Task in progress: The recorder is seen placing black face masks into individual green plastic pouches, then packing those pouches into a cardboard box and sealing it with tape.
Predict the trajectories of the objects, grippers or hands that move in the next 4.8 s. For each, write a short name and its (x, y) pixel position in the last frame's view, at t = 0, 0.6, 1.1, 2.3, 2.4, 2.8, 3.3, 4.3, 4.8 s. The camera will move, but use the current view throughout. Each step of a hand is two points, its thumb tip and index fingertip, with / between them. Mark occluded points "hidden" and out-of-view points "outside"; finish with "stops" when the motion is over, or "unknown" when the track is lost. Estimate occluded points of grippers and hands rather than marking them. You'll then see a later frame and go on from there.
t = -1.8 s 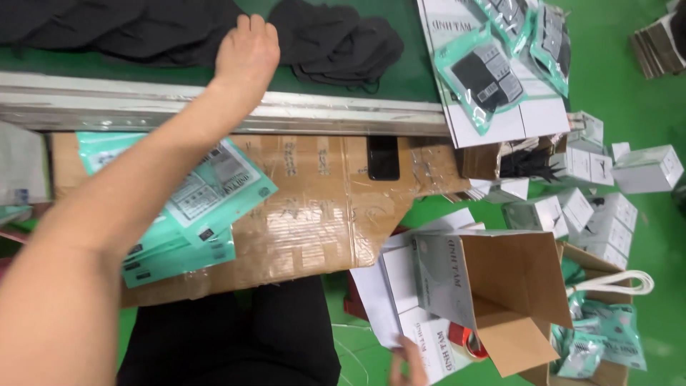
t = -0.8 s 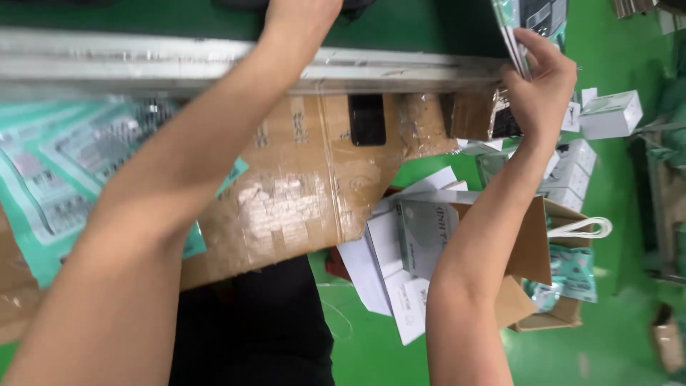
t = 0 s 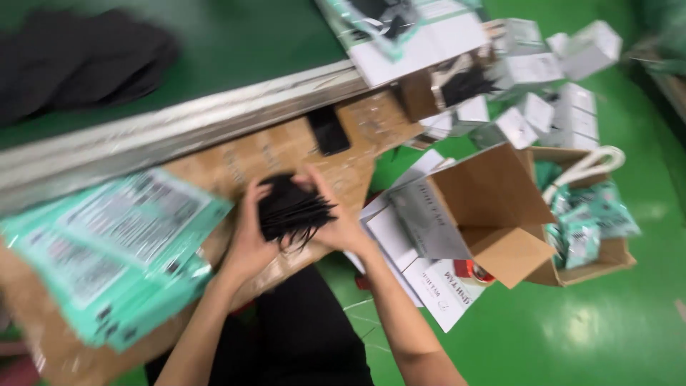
stack of black face masks: (292, 208) (295, 224) (280, 218) (295, 262) (296, 272) (291, 299) (252, 253) (301, 338) hidden
green plastic pouch: (145, 214) (145, 214) (145, 214) (242, 209) (273, 209) (263, 210) (244, 232) (259, 305) (287, 282)
left hand: (286, 240)/(255, 178) (303, 238)/(273, 190) (263, 241)/(222, 207) (266, 255)/(266, 243) (272, 248)/(270, 242) (243, 286)/(226, 263) (272, 297)/(266, 279) (216, 304)/(210, 310) unknown
right hand: (300, 229)/(304, 174) (302, 243)/(323, 175) (317, 205)/(320, 187) (312, 241)/(310, 233) (309, 250)/(314, 243) (318, 257)/(320, 234) (295, 280)/(290, 271) (331, 280)/(328, 272) (308, 265)/(304, 255)

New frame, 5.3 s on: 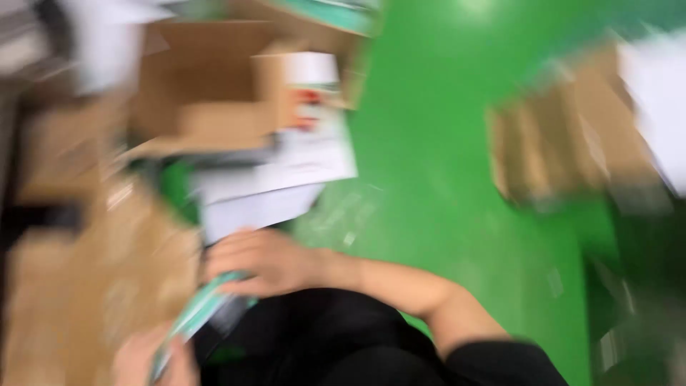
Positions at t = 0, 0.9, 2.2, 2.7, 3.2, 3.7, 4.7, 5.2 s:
green plastic pouch: (204, 320) (15, 256) stops
stack of black face masks: hidden outside outside (45, 383) (59, 329) outside outside outside
left hand: (188, 323)/(184, 320) outside outside (120, 351)/outside outside outside outside/(144, 374) outside
right hand: (216, 302)/(201, 288) outside (41, 330)/outside (105, 361)/(24, 303) (77, 287)/(56, 270) outside (70, 349)/(69, 350) (32, 359)/outside

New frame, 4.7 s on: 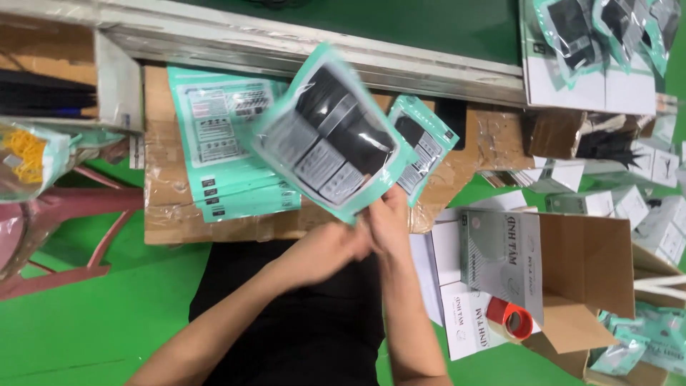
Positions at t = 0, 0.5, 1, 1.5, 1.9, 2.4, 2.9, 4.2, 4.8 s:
green plastic pouch: (423, 142) (423, 142) (423, 142) (660, 257) hidden hidden hidden hidden hidden
stack of black face masks: (345, 120) (367, 214) (370, 206) hidden hidden hidden hidden hidden hidden
green plastic pouch: (327, 134) (384, 199) (382, 200) (630, 309) (535, 295) hidden hidden hidden hidden
stack of black face masks: hidden hidden (435, 31) (435, 31) (435, 31) (456, 18) (419, 250) (378, 210) (395, 205)
left hand: (360, 246)/(359, 239) (352, 184)/(351, 176) (377, 162)/(372, 159) (436, 123)/(444, 62) (392, 11)/outside (443, 34)/(460, 5) (393, 269)/(398, 236) (345, 226)/(340, 167) (357, 225)/(362, 191)
right hand: (366, 186)/(364, 185) (427, 194)/(442, 176) (406, 205)/(405, 193) (620, 324)/(662, 311) (542, 292)/(546, 280) (578, 268)/(587, 272) (419, 42)/(419, 37) (364, 217)/(403, 163) (406, 208)/(414, 191)

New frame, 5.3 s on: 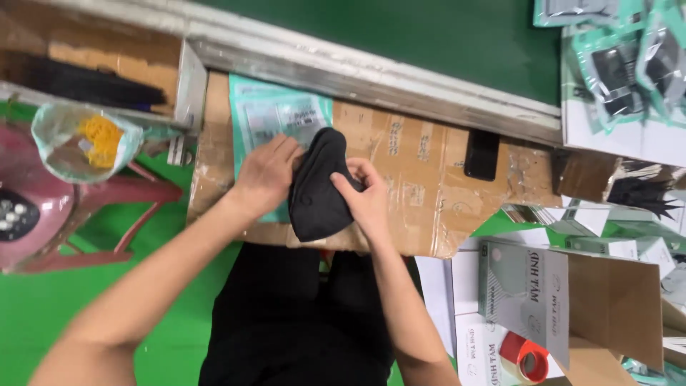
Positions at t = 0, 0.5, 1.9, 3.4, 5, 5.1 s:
stack of black face masks: (319, 187) (382, 197) (416, 228) hidden hidden hidden
green plastic pouch: (281, 123) (396, 118) (430, 228) (452, 150) hidden hidden
stack of black face masks: hidden hidden (336, 10) (336, 10) outside outside
bunch of filled green pouches: (635, 75) (635, 75) (635, 75) (499, 149) (563, 276) (560, 258)
left hand: (295, 165)/(297, 158) (360, 195)/(356, 181) (415, 177)/(417, 175) (443, 156)/(441, 127) outside (331, 17)/outside
right hand: (339, 178)/(342, 163) (390, 187)/(401, 174) (496, 202)/(496, 200) (538, 179)/(529, 175) unknown

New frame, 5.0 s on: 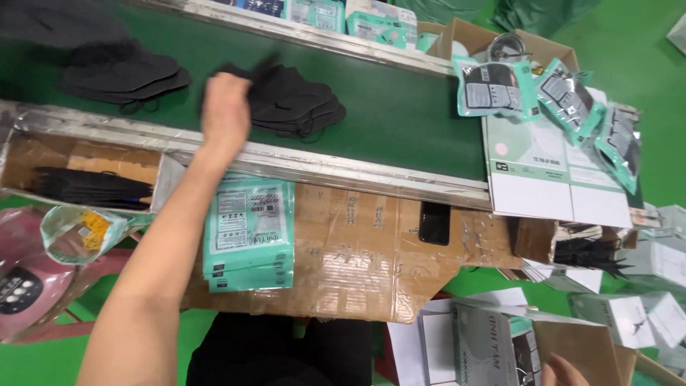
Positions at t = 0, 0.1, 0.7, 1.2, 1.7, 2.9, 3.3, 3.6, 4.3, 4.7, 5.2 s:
stack of black face masks: (287, 102) (294, 97) (394, 229) (376, 238) (383, 237) (297, 242) (309, 257) (320, 223) (348, 340) (348, 344) (348, 348)
green plastic pouch: (250, 223) (250, 223) (250, 223) (250, 223) (250, 223) (258, 189) (281, 203) (295, 216) (364, 342) (378, 366) (379, 356)
bunch of filled green pouches: (523, 348) (521, 328) (530, 346) stops
left hand: (245, 104)/(250, 86) (288, 125)/(288, 92) (369, 230)/(388, 202) (367, 263)/(366, 207) (369, 259)/(361, 219) (285, 241)/(284, 234) (297, 252)/(289, 235) (317, 270)/(319, 256) (365, 327)/(369, 313) (371, 341)/(378, 338) (347, 310)/(348, 313)

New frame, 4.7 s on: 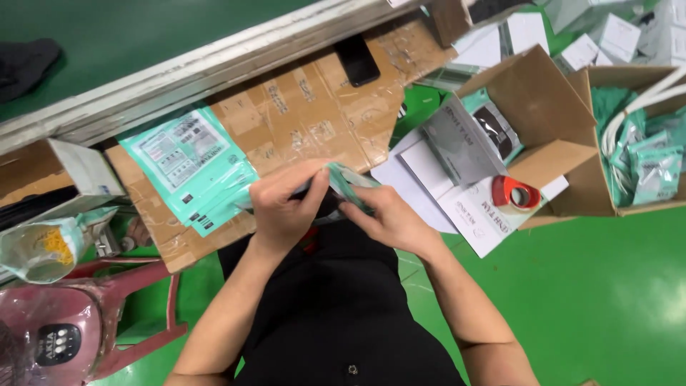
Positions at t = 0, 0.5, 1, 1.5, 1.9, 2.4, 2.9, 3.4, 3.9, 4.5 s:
stack of black face masks: (317, 190) (322, 196) (344, 167) outside hidden hidden hidden hidden hidden hidden
green plastic pouch: (341, 184) (340, 179) (357, 150) outside outside (343, 1) hidden hidden hidden hidden
filled green mask pouch: hidden hidden hidden outside outside (360, 12) hidden hidden hidden hidden
filled green mask pouch: hidden hidden hidden outside outside outside (347, 33) (332, 49) (318, 63) outside
filled green mask pouch: hidden hidden hidden hidden hidden hidden outside (437, 75) (461, 44) (548, 24)
left hand: (317, 164)/(321, 159) (288, 158)/(292, 161) (327, 130)/(327, 125) outside outside outside (346, 52)/(348, 35) unknown
right hand: (346, 204)/(342, 188) (397, 135)/(397, 133) (385, 121)/(388, 123) outside outside outside outside (436, 97)/(433, 99) (456, 63)/(466, 62) (590, 64)/(577, 50)

